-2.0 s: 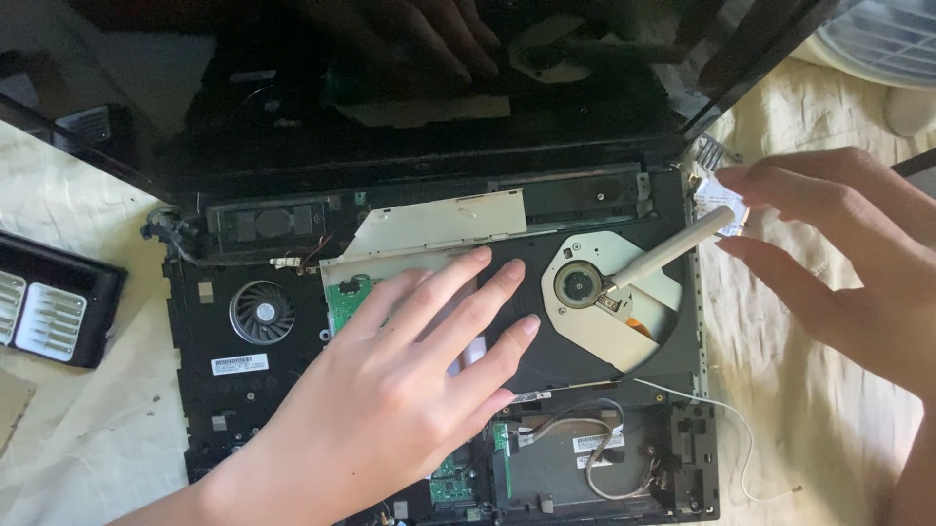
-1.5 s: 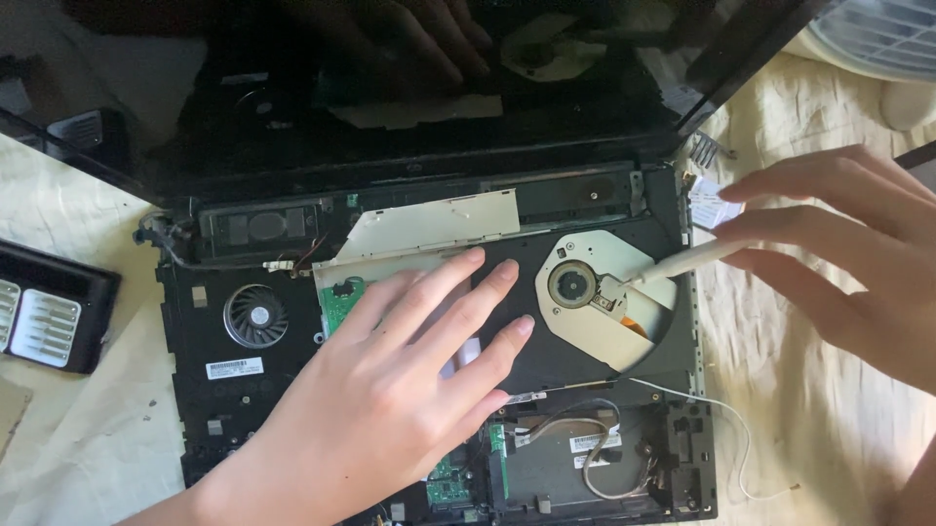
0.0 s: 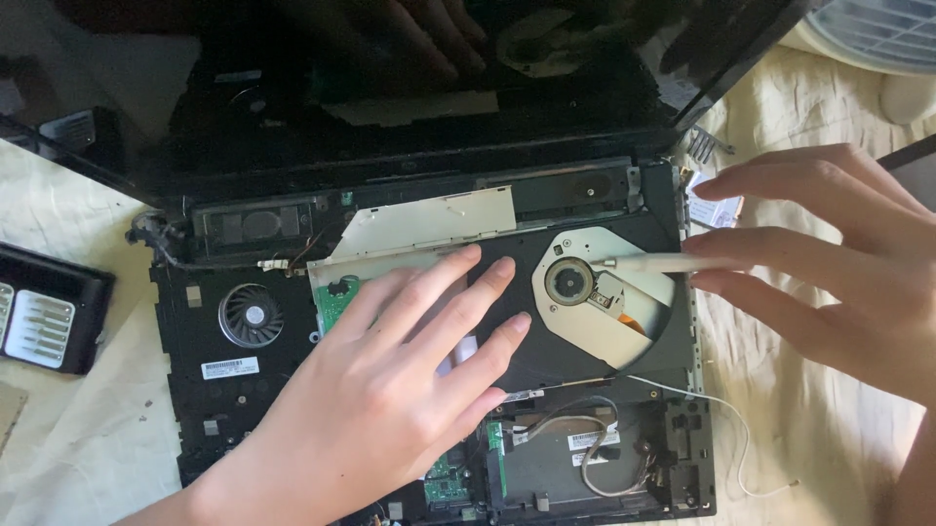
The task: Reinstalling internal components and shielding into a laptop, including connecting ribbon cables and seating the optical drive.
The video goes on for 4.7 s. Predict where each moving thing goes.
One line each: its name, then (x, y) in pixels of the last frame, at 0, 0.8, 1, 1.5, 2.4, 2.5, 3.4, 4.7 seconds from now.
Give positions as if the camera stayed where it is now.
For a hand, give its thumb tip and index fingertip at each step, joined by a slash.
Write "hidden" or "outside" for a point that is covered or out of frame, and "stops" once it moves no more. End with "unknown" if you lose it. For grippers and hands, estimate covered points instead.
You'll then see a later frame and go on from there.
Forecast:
white precision screwdriver: (670, 263) (664, 250) (669, 267) (559, 381) (543, 353) (544, 348) (545, 348) (564, 330)
left hand: (496, 397)/(515, 327) (498, 394)/(514, 328) (495, 401)/(514, 331) (503, 420)/(516, 389) (522, 377)/(517, 363) (526, 374)/(518, 361) (515, 390)/(495, 371) (547, 390)/(508, 358)
right hand: (709, 279)/(697, 249) (687, 227)/(676, 227) (708, 261)/(714, 236) (548, 415)/(526, 425) (741, 281)/(755, 283) (734, 283)/(749, 286) (726, 264)/(740, 271) (726, 267)/(736, 274)

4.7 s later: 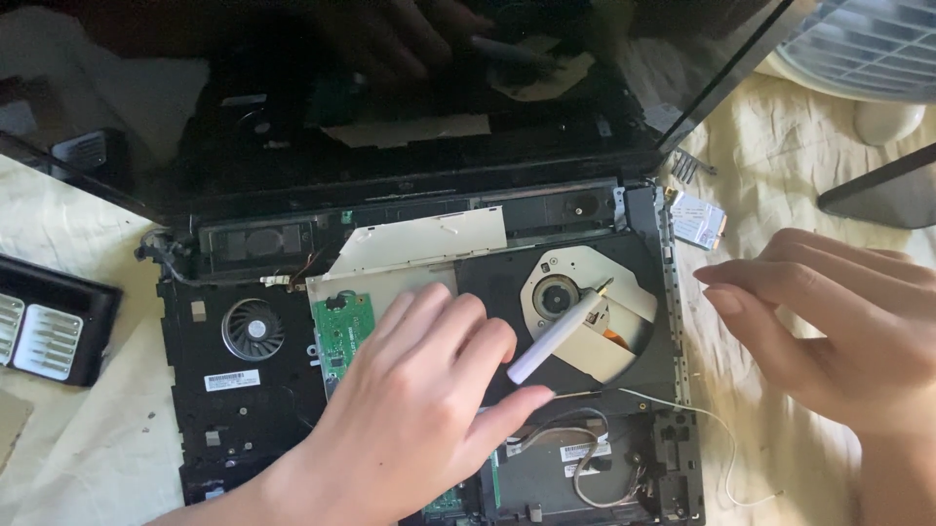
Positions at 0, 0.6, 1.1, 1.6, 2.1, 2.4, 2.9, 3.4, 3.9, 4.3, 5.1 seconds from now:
white precision screwdriver: (556, 335) (515, 313) (525, 320) (516, 318) (519, 321) (514, 316) (518, 322) (517, 319) (530, 329) (528, 330) (521, 325)
left hand: (540, 393)/(503, 362) (467, 340)/(464, 285) (486, 335)/(480, 321) (484, 343)/(471, 314) (483, 337)/(480, 324) (478, 340)/(472, 318) (483, 337)/(479, 324) (482, 341)/(476, 318) (506, 347)/(505, 331) (502, 353)/(504, 333) (502, 346)/(489, 325)
right hand: (707, 276)/(717, 283) (702, 278)/(712, 281) (700, 279)/(712, 286) (699, 277)/(712, 288) (699, 273)/(714, 288) (697, 274)/(709, 288) (697, 273)/(711, 291) (691, 274)/(709, 289) (680, 295)/(693, 301) (679, 298)/(693, 300) (666, 317)/(668, 309)

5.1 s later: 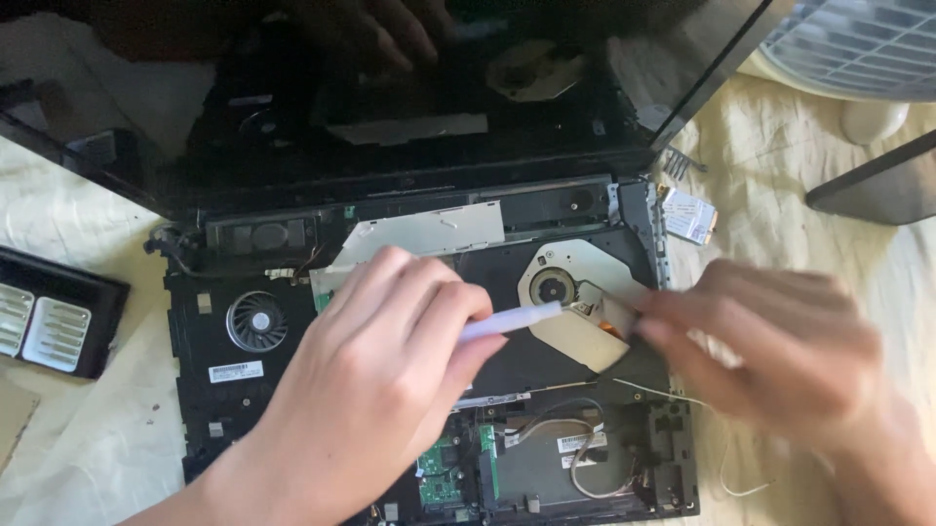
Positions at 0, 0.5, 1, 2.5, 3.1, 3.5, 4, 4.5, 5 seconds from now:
white precision screwdriver: (510, 320) (700, 300) (671, 163) (377, 340) (410, 292) (457, 330) (402, 368) (413, 362) (393, 374)
left hand: (493, 341)/(479, 320) (469, 475)/(458, 361) (403, 354)/(366, 300) (209, 424)/(193, 404) (210, 378)/(202, 377) (257, 373)/(282, 360) (269, 383)/(303, 367) (264, 406)/(291, 381) (271, 409)/(311, 382)
right hand: (650, 310)/(652, 302) (636, 295)/(628, 270) (632, 179)/(635, 164) (382, 359)/(393, 339) (413, 323)/(426, 292) (439, 353)/(426, 317) (398, 392)/(377, 369) (410, 373)/(397, 357) (403, 391)/(382, 378)

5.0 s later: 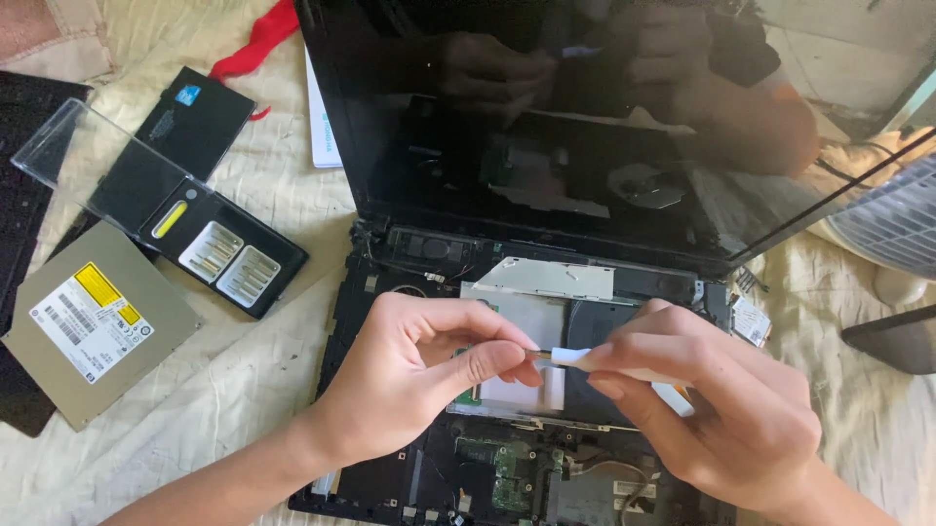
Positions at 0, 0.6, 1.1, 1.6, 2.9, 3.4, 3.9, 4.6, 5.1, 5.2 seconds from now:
white precision screwdriver: (603, 362) (587, 378) (735, 371) (500, 292) (494, 287) hidden hidden hidden hidden hidden
left hand: (518, 364)/(534, 357) (520, 376)/(538, 372) (442, 255)/(494, 253) (457, 281)/(477, 275) (503, 338)/(511, 276) (487, 316)/(499, 310) (481, 312)/(509, 291) (478, 318)/(513, 305) (466, 310)/(485, 302) (464, 308)/(488, 302)
right hand: (597, 380)/(606, 360) (585, 393)/(597, 369) (713, 397)/(721, 345) (482, 305)/(496, 301) (498, 289)/(520, 295) (527, 326)/(514, 306) (495, 314)/(505, 297) (519, 321)/(495, 301) (493, 293)/(508, 290) (482, 289)/(512, 295)

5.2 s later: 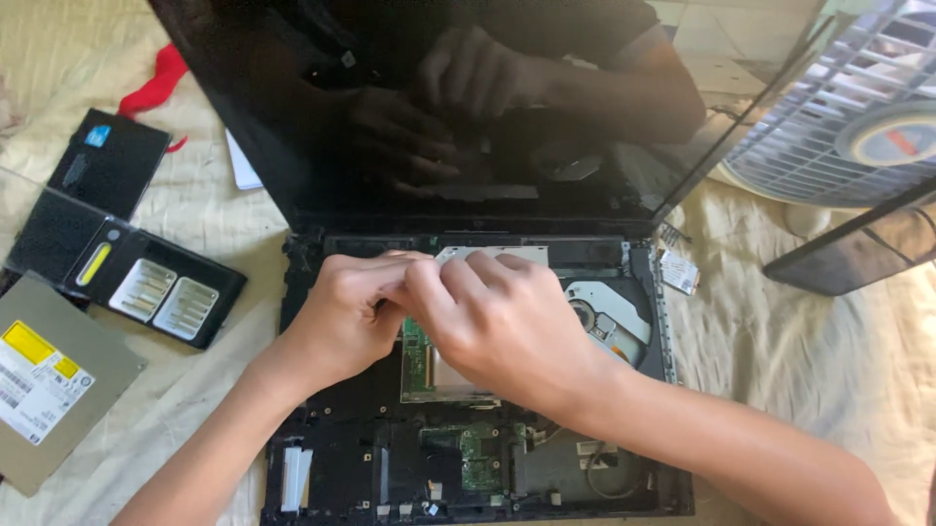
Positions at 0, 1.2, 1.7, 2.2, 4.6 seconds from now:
white precision screwdriver: hidden (427, 310) (412, 298) (412, 295) (213, 271)
left hand: (405, 307)/(425, 296) (424, 320)/(455, 311) (410, 310)/(450, 306) (415, 308)/(449, 304) (166, 276)/(228, 325)

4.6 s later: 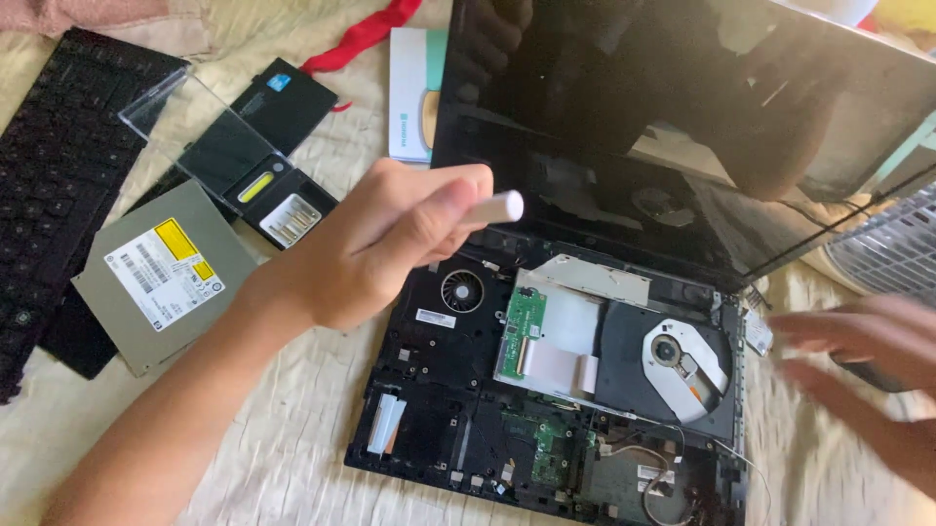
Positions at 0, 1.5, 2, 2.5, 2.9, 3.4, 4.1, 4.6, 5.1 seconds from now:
white precision screwdriver: (475, 212) hidden hidden outside outside outside outside hidden hidden
silver optical drive cover with yellow and white label: (165, 273) (164, 270) (100, 294) (193, 249) (571, 336) (572, 333) (570, 333) (569, 334) (568, 319)
left hand: (472, 203)/(444, 262) (246, 334)/(165, 227) (164, 359)/(137, 326) (222, 239)/(233, 251) (644, 450)/(635, 313) (630, 419)/(675, 310) (634, 422)/(655, 315) (616, 418)/(651, 299) (643, 403)/(631, 274)

